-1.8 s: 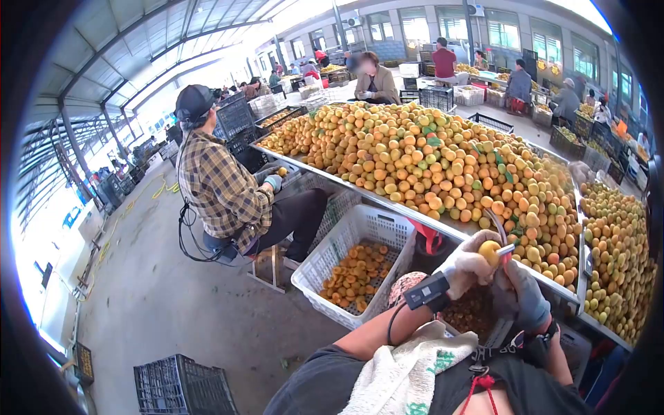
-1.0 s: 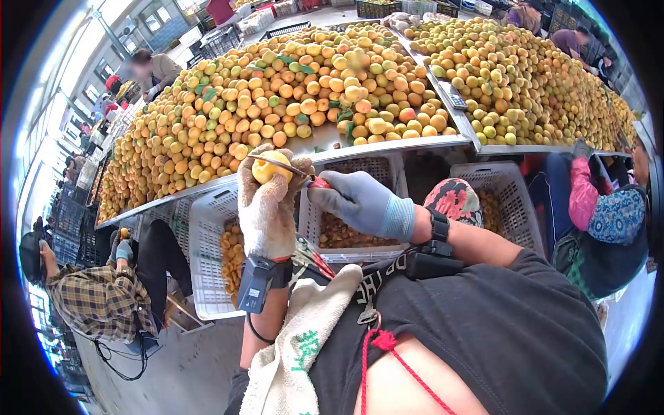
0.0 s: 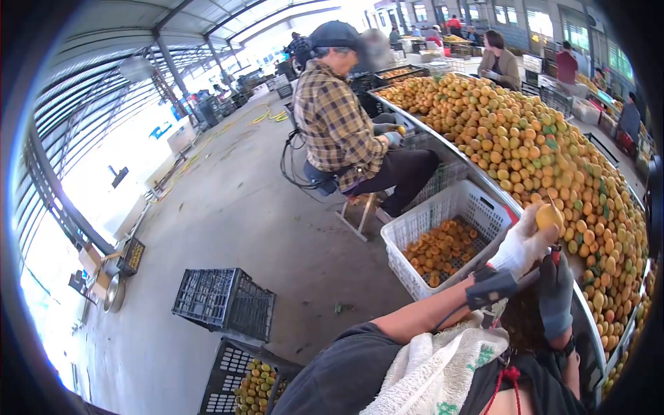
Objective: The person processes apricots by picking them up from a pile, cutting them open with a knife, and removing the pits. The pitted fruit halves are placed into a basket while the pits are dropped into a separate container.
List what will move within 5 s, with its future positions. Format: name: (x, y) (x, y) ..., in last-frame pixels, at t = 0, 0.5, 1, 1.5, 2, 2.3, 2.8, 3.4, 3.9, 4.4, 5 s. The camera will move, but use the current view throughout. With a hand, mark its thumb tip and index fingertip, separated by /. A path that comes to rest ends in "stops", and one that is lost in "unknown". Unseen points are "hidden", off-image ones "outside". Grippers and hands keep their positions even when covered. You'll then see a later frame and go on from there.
red-handled curved knife: (556, 247) (534, 243) (563, 234) (555, 221) (543, 237) (559, 227) (545, 226) (548, 233) (556, 235) (606, 282) (610, 286)
yellow-orange apricot: (549, 218) (524, 217) (525, 218) (529, 230) (533, 242) (535, 250) (523, 253) (524, 267) (526, 274) (548, 270) (563, 270)
left hand: (550, 218)/(550, 213) (529, 218)/(528, 212) (524, 213)/(530, 224) (533, 247)/(539, 232) (526, 236)/(542, 254) (521, 230)/(532, 245) (536, 258)/(533, 253) (530, 256)/(537, 262) (524, 258)/(530, 260) (553, 275)/(558, 251) (561, 284)/(573, 260)
right hand: (546, 263)/(542, 255) (525, 256)/(521, 256) (552, 258)/(553, 244) (549, 241)/(549, 226) (534, 251)/(538, 246) (542, 245)/(544, 239) (541, 243)/(540, 237) (540, 246)/(540, 248) (546, 245)/(547, 242) (588, 259)/(580, 265) (600, 266)/(585, 276)

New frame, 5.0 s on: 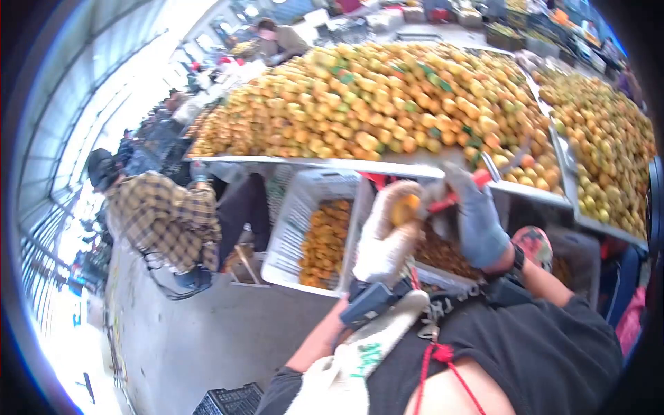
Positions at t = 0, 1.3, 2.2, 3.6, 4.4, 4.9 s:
red-handled curved knife: (488, 173) (479, 200) (494, 178) (465, 180) (459, 188) (455, 191)
yellow-green apricot: hidden hidden hidden (454, 188) (436, 170) (443, 169)
left hand: (416, 225)/(412, 187) (453, 230)/(453, 222) (432, 155)/(428, 144) (462, 199)/(459, 182) (446, 178)/(441, 162) (449, 173)/(442, 155)
right hand: (452, 166)/(439, 195) (471, 217)/(480, 211) (481, 187)/(480, 194) (468, 190)/(465, 198) (463, 195)/(458, 208) (458, 199)/(455, 206)

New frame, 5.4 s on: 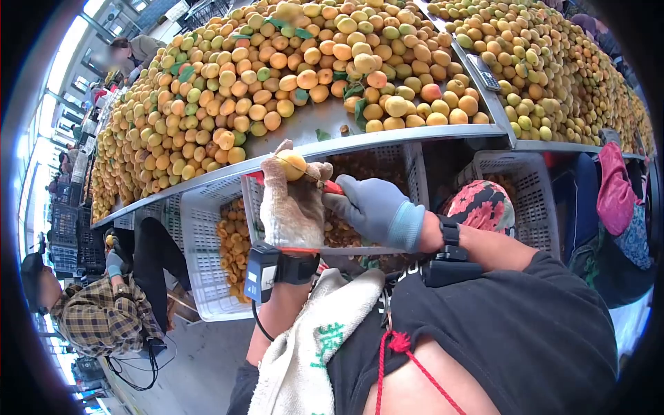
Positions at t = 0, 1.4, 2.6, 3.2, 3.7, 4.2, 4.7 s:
red-handled curved knife: (321, 183) (321, 141) (329, 185) (333, 164) (344, 160) (321, 180) (317, 171)
yellow-green apricot: (289, 165) hidden hidden (339, 218) (343, 205) hidden hidden
left hand: (266, 165)/(298, 148) (313, 171)/(326, 152) (332, 183)/(350, 192) (312, 182)/(339, 189) (341, 205)/(345, 193) (333, 195)/(344, 189) (318, 201)/(334, 210)
right hand: (327, 201)/(342, 197) (322, 162)/(320, 162) (357, 211)/(350, 186) (344, 190)/(349, 180) (353, 185)/(340, 195) (334, 212)/(333, 193) (327, 199)/(324, 187)

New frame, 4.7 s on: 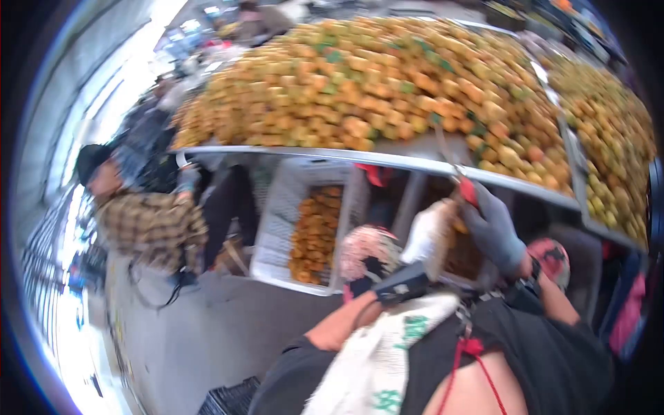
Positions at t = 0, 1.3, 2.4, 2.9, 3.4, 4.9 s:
red-handled curved knife: (462, 179) (505, 165) (494, 194) (485, 187) (471, 186) (465, 186)
orange apricot: hidden (471, 141) (473, 200) (462, 166) (452, 162) (459, 161)
left hand: (452, 203)/(458, 216) (475, 151)/(472, 135) (476, 216)/(480, 182) (476, 180)/(464, 148) (463, 167)/(453, 152) (438, 151)/(470, 166)
right hand: (462, 203)/(461, 194) (509, 178)/(500, 183) (499, 201)/(499, 232) (489, 204)/(482, 209) (473, 201)/(474, 206) (470, 204)/(471, 198)

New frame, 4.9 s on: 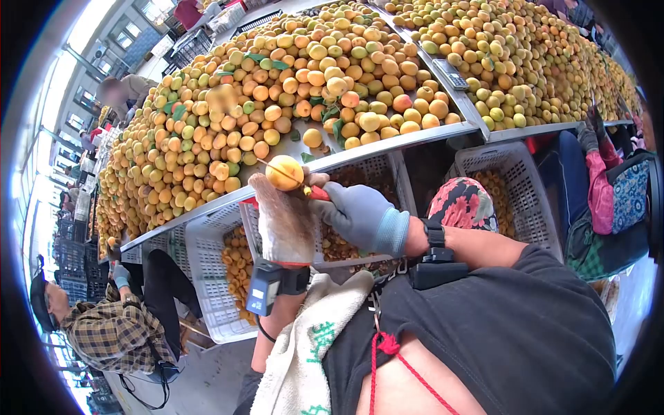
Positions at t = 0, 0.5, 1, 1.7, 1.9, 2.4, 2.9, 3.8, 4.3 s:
red-handled curved knife: (307, 190) (319, 181) (330, 163) (322, 161) (312, 161) (317, 144) (313, 172) (353, 142) (325, 157)
orange apricot: (284, 172) (289, 166) (268, 179) (316, 193) (300, 201) (312, 200) (336, 224) hidden hidden
golden apricot: (312, 137) (312, 137) (312, 137) (312, 137) (312, 137) (312, 137) (312, 137) (302, 157) (291, 177)
left hand: (257, 176)/(302, 168) (294, 166)/(293, 158) (267, 179)/(282, 176) (313, 190)/(317, 176) (279, 189)/(301, 181) (311, 197)/(319, 180) (323, 205)/(333, 207) (323, 141)/(314, 131) (296, 192)/(287, 153)
right hand: (317, 206)/(323, 195) (321, 198)/(331, 196) (320, 184)/(328, 182) (318, 182)/(315, 180) (312, 190)/(311, 178) (322, 181)/(315, 164) (323, 199)/(321, 184) (356, 156)/(350, 159) (339, 173)/(333, 173)

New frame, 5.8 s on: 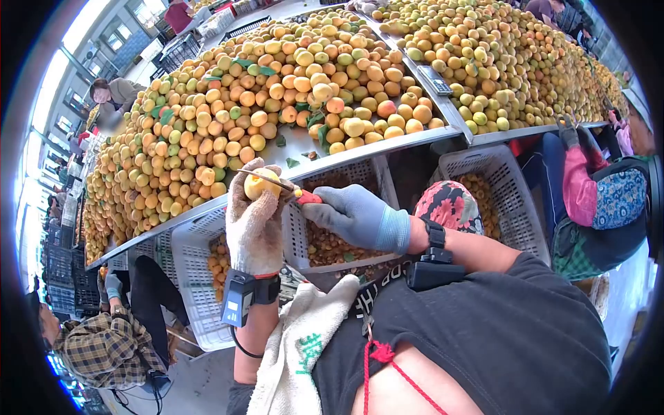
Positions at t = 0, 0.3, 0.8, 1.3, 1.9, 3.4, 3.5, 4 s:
red-handled curved knife: (296, 193) (289, 201) (293, 194) (302, 189) (304, 156) (290, 197) (290, 196) (304, 172)
golden apricot: (261, 186) (268, 180) (271, 177) (287, 178) (305, 190) (293, 217) (304, 215) (314, 230)
left hand: (266, 195)/(260, 162) (255, 185)/(272, 169) (251, 180)/(275, 175) (271, 172)/(290, 174) (309, 193)/(299, 170) (292, 201)/(307, 191) (284, 196)/(305, 186) (299, 198)/(315, 199)
right hand: (306, 212)/(315, 216) (309, 222)/(313, 220) (304, 213)/(312, 206) (310, 206)/(320, 204) (306, 175)/(308, 176) (306, 219)/(299, 196) (308, 220)/(306, 197) (306, 190)/(313, 183)

